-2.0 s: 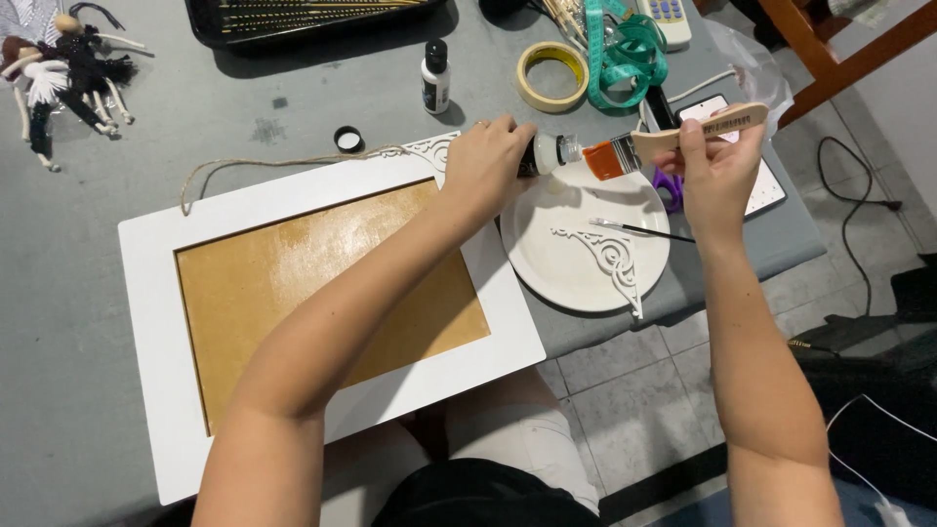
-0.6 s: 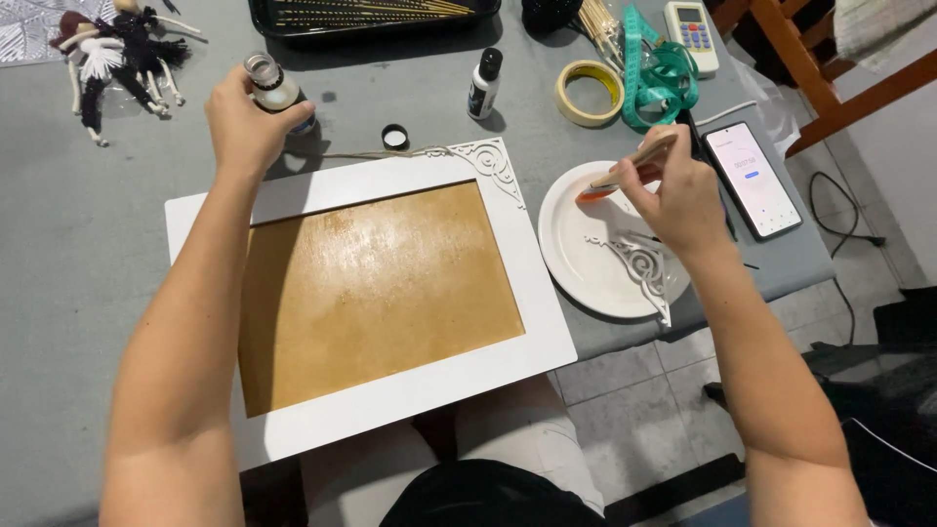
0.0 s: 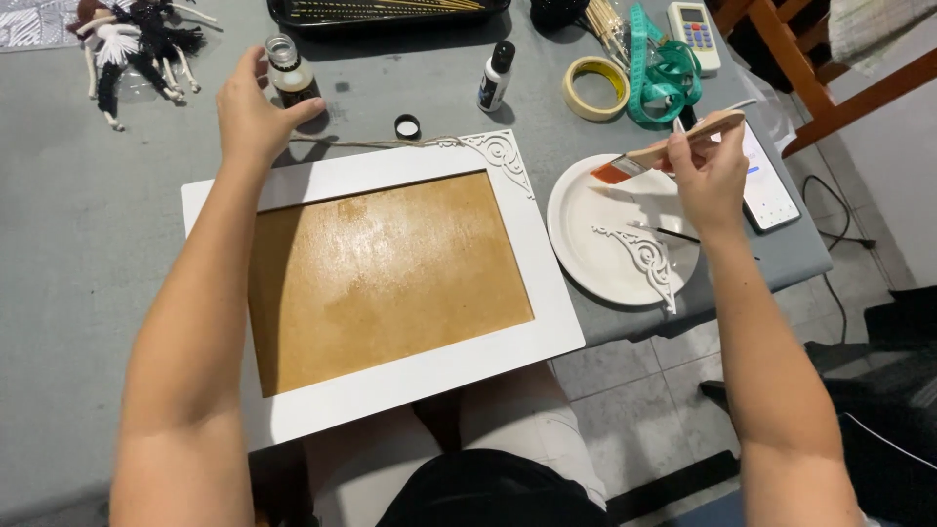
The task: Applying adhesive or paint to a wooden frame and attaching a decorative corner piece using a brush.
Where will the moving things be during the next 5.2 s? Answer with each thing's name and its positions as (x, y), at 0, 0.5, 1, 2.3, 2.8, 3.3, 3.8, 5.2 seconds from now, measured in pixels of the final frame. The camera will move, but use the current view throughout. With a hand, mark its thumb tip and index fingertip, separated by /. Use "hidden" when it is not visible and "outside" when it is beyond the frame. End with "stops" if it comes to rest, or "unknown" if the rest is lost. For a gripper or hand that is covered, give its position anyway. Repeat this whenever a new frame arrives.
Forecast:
wide wooden brush with orange bristles: (666, 149) (662, 135) (496, 185) (237, 346) (233, 344) (236, 339) (264, 339) (314, 321)
open glue bottle with dark label: (297, 85) (248, 137) stops
left hand: (324, 101)/(265, 49) outside outside outside/(86, 445) outside/(86, 448) stops
right hand: (678, 132)/(698, 132) (680, 117)/(697, 131) (512, 172)/(518, 186) (212, 337)/(219, 305) (211, 334)/(217, 305) (212, 328)/(219, 296) (245, 330)/(252, 298) (300, 311)/(305, 283)

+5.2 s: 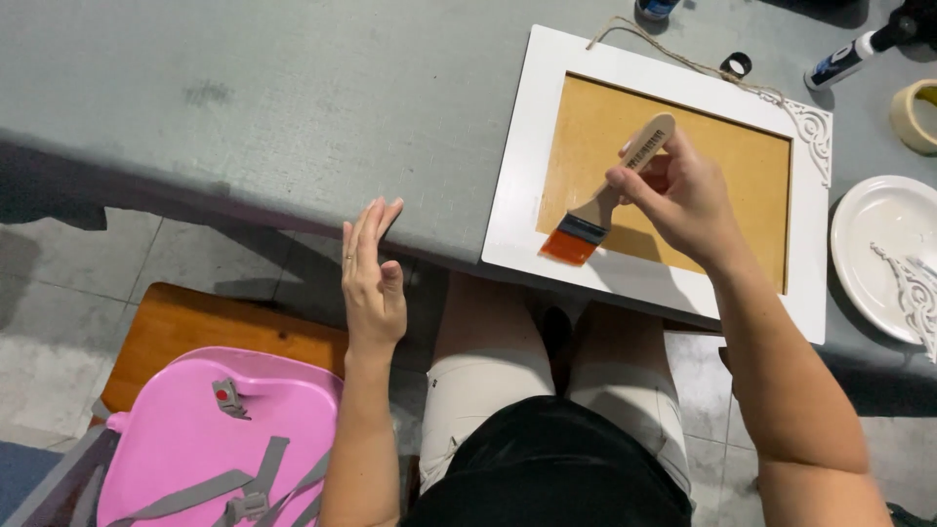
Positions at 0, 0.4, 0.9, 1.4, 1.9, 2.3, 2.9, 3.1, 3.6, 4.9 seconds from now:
wide wooden brush with orange bristles: (612, 190) (606, 205) (594, 197) (569, 182) (553, 160) (603, 208) (610, 308) (579, 306) (556, 280) (552, 144)
right hand: (610, 175)/(625, 153) (604, 190)/(618, 167) (592, 187)/(614, 158) (562, 174)/(581, 146) (548, 145)/(570, 120) (587, 205)/(621, 184) (599, 311)/(619, 314) (569, 312)/(585, 310) (550, 278)/(564, 276) (542, 137)/(561, 132)

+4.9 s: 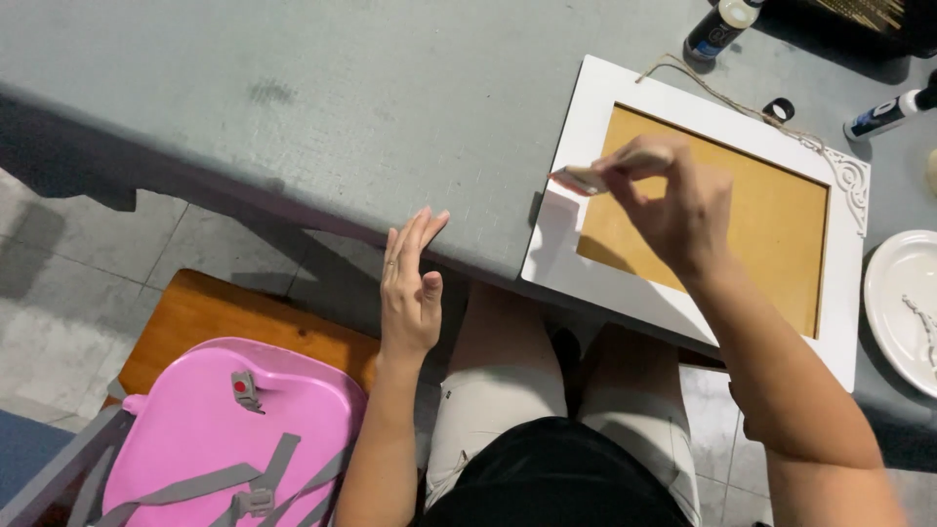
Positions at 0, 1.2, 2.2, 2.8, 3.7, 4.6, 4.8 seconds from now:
wide wooden brush with orange bristles: (609, 171) (598, 245) (678, 236) (635, 230) (629, 208) (684, 218) (643, 208)
right hand: (598, 164)/(621, 161) (589, 236)/(606, 229) (696, 235)/(717, 236) (650, 227)/(672, 223) (643, 206)/(665, 202) (696, 209)/(723, 209) (641, 199)/(661, 198)

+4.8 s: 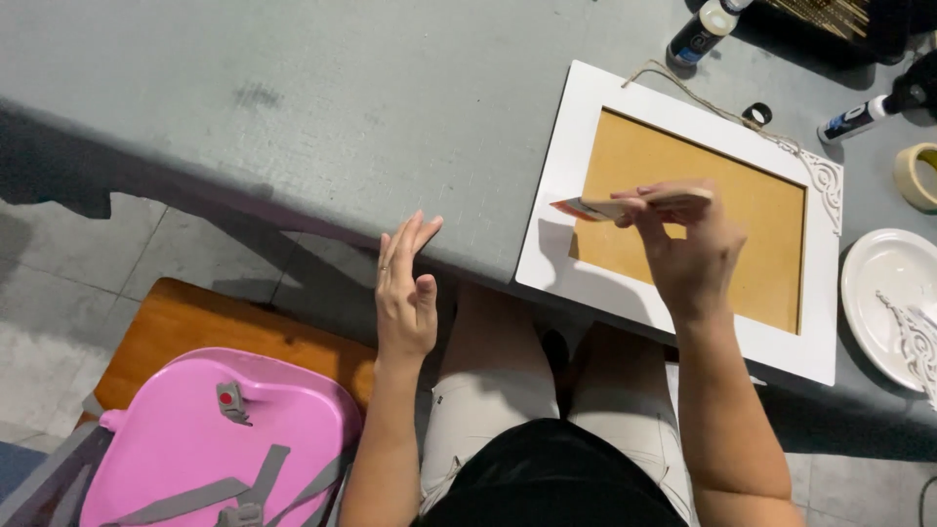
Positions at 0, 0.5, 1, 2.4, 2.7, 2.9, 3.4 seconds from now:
wide wooden brush with orange bristles: (631, 203) (591, 193) (560, 282) (717, 293) outside outside outside
left hand: (427, 281)/(421, 216) (424, 278)/(420, 215) (424, 277)/(418, 214) (427, 285)/(421, 219) (458, 262)/(451, 247) (526, 277)/(520, 278) (835, 480)/(847, 412)
right hand: (628, 195)/(648, 194) (586, 194)/(598, 194) (550, 288)/(545, 288) (727, 288)/(747, 286) outside outside outside

